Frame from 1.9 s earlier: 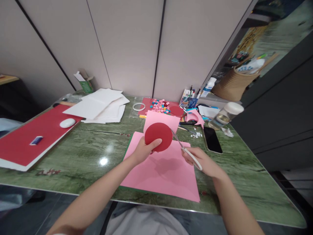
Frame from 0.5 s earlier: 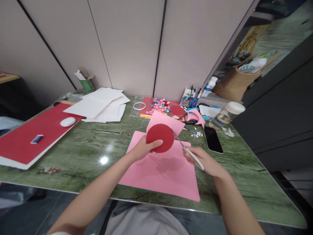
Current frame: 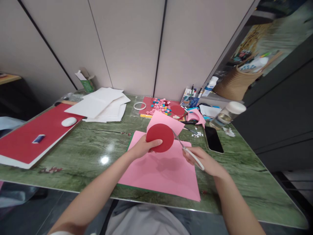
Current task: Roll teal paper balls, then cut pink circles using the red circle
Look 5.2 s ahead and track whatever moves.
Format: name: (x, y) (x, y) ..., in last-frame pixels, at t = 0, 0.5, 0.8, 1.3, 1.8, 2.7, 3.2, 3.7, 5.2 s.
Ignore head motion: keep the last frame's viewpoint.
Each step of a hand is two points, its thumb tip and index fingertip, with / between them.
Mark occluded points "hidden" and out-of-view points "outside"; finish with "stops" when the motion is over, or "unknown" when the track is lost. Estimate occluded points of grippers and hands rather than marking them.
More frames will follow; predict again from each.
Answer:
red paper circle: (160, 138) (161, 139) (161, 140) (160, 141) (160, 143) (158, 145) (159, 146) (159, 147) (159, 152)
white-handled scissors: (183, 147) (182, 146) (183, 148) (184, 149) (183, 150) (183, 151) (182, 151) (183, 152) (184, 153)
folded pink paper piece: (166, 122) (167, 124) (167, 124) (167, 124) (167, 127) (167, 129) (168, 131) (168, 132) (168, 137)
left hand: (162, 141)/(159, 142) (162, 143)/(160, 143) (162, 143)/(160, 142) (160, 144)/(160, 140) (160, 146)/(161, 143) (158, 148)/(159, 144) (159, 151)/(159, 146) (158, 151)/(159, 147) (158, 156)/(161, 153)
right hand: (185, 153)/(191, 162) (183, 153)/(188, 161) (184, 153)/(191, 162) (185, 154)/(193, 162) (183, 155)/(189, 163) (185, 156)/(193, 164) (183, 157)/(189, 165) (184, 158)/(192, 165) (185, 160)/(195, 166)

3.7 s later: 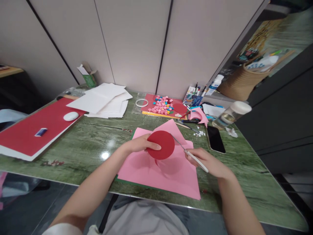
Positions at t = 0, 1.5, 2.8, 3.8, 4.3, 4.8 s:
red paper circle: (161, 145) (161, 149) (165, 152) (171, 144) (161, 131) (162, 133)
white-handled scissors: (185, 150) (186, 152) (197, 141) (196, 140) (191, 140) (186, 146)
folded pink paper piece: (171, 130) (171, 135) (174, 137) (177, 154) (173, 123) (176, 126)
left hand: (161, 149)/(161, 145) (161, 153)/(163, 151) (165, 156)/(169, 152) (172, 146)/(172, 146) (162, 133)/(160, 137) (163, 134)/(162, 138)
right hand: (187, 156)/(195, 164) (187, 159)/(197, 165) (184, 151)/(189, 152) (182, 144)/(183, 147) (188, 144)/(185, 151) (187, 152)/(190, 161)

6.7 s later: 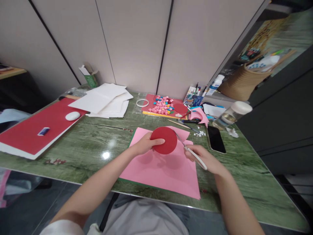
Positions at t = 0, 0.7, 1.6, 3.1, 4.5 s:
red paper circle: (164, 140) (162, 140) (162, 143) (160, 148) (160, 151)
white-handled scissors: (185, 147) (185, 148) (184, 149) (183, 151) (184, 153)
folded pink paper piece: (180, 135) (179, 137) (178, 142) (174, 149) (173, 155)
left hand: (164, 141)/(164, 140) (163, 141)/(162, 141) (162, 145)/(162, 144) (161, 149)/(162, 149) (161, 152)/(161, 153)
right hand: (185, 153)/(192, 159) (185, 153)/(195, 159) (184, 156)/(192, 161) (184, 159)/(193, 163) (184, 159)/(194, 163)

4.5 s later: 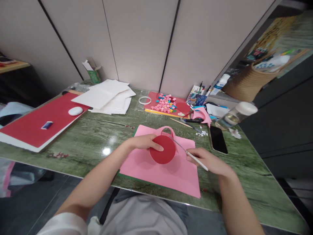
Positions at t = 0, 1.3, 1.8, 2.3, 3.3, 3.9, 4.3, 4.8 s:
red paper circle: (163, 149) (160, 130) (160, 128) (170, 140) (175, 138) (175, 138) (173, 131) (172, 130)
white-handled scissors: (187, 152) (183, 142) (241, 134) (194, 137) (198, 138) stops
folded pink paper piece: (177, 153) (171, 147) (218, 110) (213, 111) stops
left hand: (164, 150)/(164, 150) (161, 129)/(161, 129) (161, 127)/(161, 125) (171, 141)/(172, 139) (169, 138)/(165, 135) (168, 137)/(165, 134) (166, 133)/(163, 136) (166, 131)/(163, 137)
right hand: (186, 158)/(196, 162) (175, 147)/(178, 145) (223, 127)/(224, 129) (182, 141)/(181, 140) (185, 140)/(185, 142) (184, 141)/(184, 142) (184, 142)/(185, 144) (185, 140)/(190, 145)

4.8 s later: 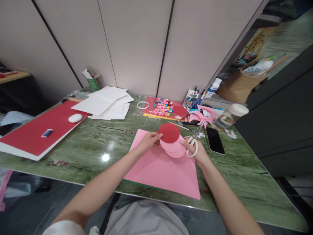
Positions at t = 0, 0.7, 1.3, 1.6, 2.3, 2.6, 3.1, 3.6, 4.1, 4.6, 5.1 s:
red paper circle: (169, 133) (159, 123) (139, 119) stops
white-handled scissors: (194, 138) (197, 137) (198, 137) (199, 138) (193, 139) (190, 141) (183, 144) stops
pink paper circle: (171, 140) (166, 131) (134, 114) stops
pink paper circle: (176, 148) (179, 144) (179, 144) (181, 145) (172, 139) (166, 130) (163, 127) (162, 126) (164, 127) stops
left hand: (164, 134)/(162, 140) (156, 128)/(156, 129) (137, 126)/(141, 117) (172, 143)/(173, 138) (166, 138)/(164, 136) (160, 131)/(159, 128) (156, 128)/(155, 125) (156, 127)/(154, 124) (159, 130)/(157, 127) (161, 133)/(159, 130) (160, 132)/(159, 130)
right hand: (182, 142)/(187, 147) (185, 139)/(190, 145) (186, 140)/(190, 145) (185, 140)/(191, 146) (180, 141)/(184, 148) (183, 142)/(185, 153) (178, 145)/(184, 156) stops

